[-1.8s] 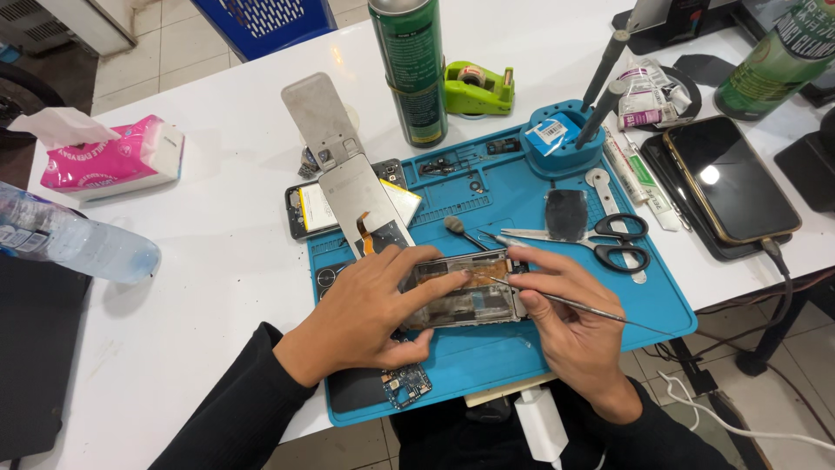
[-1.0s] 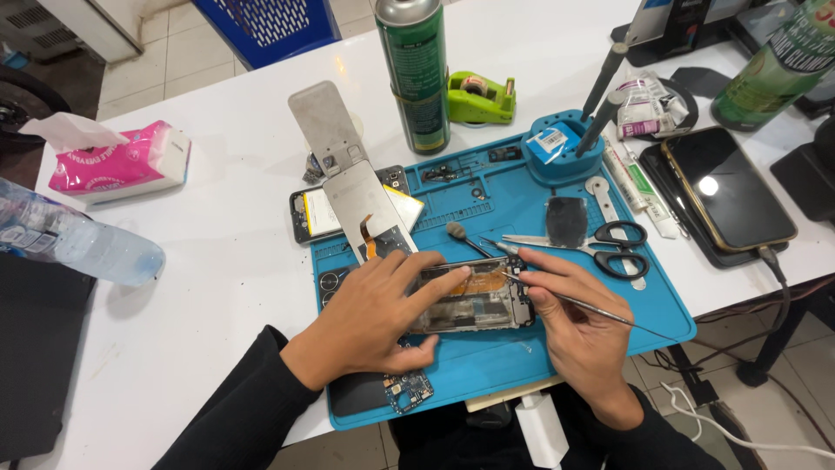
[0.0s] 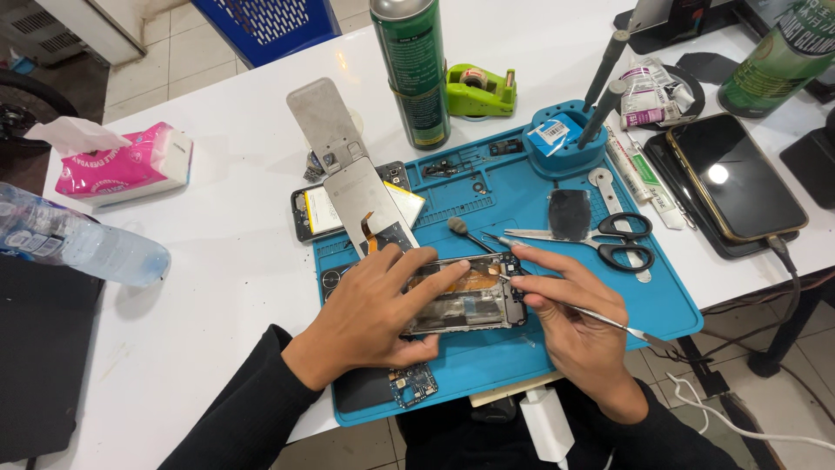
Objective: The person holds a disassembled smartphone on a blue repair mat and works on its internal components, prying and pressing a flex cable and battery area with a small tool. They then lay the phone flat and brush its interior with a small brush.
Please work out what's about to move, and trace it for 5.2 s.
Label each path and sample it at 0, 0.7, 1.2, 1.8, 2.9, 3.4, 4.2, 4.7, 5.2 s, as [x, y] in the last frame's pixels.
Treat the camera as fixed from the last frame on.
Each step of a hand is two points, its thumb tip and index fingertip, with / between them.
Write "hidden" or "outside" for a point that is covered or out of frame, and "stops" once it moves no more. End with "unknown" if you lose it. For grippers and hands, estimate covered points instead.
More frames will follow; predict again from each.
disassembled smartphone frame: [459, 294] [449, 288] [450, 290] [452, 288] [442, 302] [448, 301] [454, 309] stops
metal pry tool: [587, 311] [589, 288] [593, 286] [589, 289] [576, 298] [582, 299] [579, 304] [581, 309] [586, 306]
left hand: [438, 339]/[465, 263] [424, 327]/[455, 257] [427, 328]/[455, 260] [426, 325]/[457, 258] [426, 344]/[449, 271] [434, 344]/[456, 269] [436, 351]/[459, 275] [437, 355]/[460, 275] [431, 352]/[451, 268]
right hand: [524, 294]/[515, 277] [539, 278]/[522, 268] [543, 276]/[526, 268] [540, 280]/[525, 269] [527, 286]/[515, 275] stops

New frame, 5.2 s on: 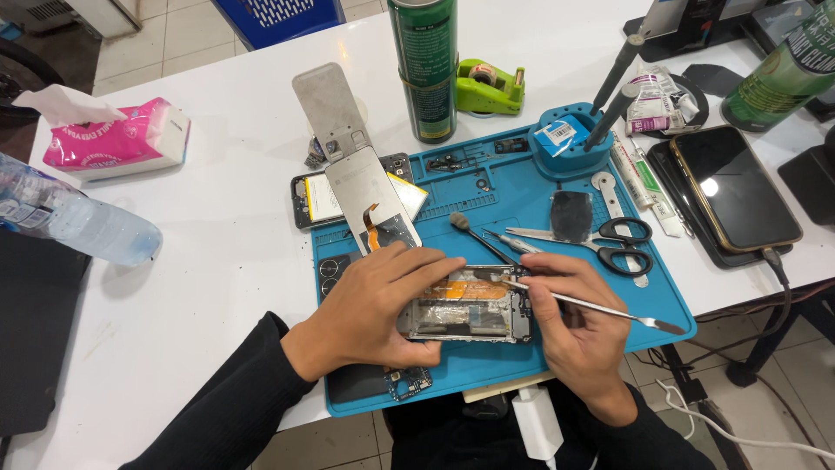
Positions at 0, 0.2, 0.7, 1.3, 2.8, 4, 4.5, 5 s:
left hand: [433, 344]/[459, 261] [433, 343]/[457, 261] [441, 347]/[467, 279] [434, 341]/[464, 269] [438, 346]/[463, 259] [434, 356]/[457, 280] [432, 352]/[453, 268] [439, 349]/[465, 281]

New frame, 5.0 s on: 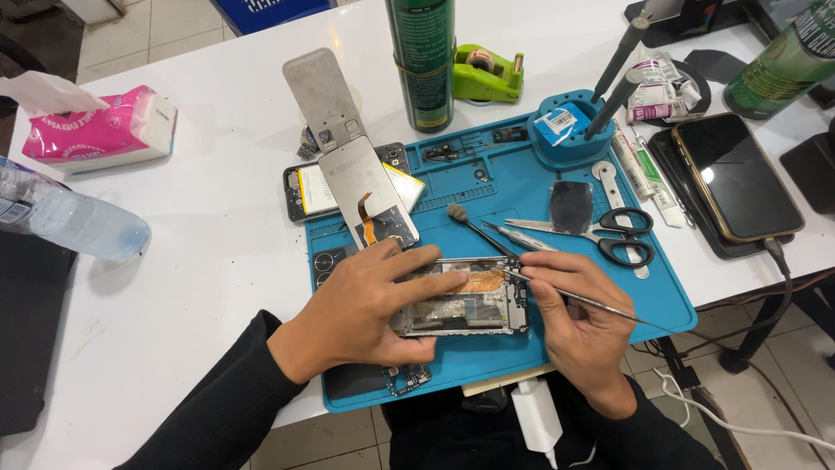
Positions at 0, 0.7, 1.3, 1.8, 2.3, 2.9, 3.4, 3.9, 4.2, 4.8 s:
metal pry tool: [587, 302] [596, 314] [583, 321] [578, 317] [587, 319] [589, 323] [577, 329] [574, 344] stops
left hand: [439, 346]/[466, 276] [428, 337]/[471, 260] [424, 338]/[474, 254] [429, 339]/[475, 249] [431, 336]/[472, 248] [429, 339]/[471, 248] [427, 333]/[470, 257] stops
right hand: [533, 282]/[530, 266] [532, 284]/[529, 268] [522, 290]/[522, 275] [528, 289]/[525, 275] [537, 286]/[534, 276] [537, 288]/[536, 271] [524, 295]/[526, 278] [518, 293]/[523, 278] [515, 296]/[521, 276] [514, 298]/[521, 279]

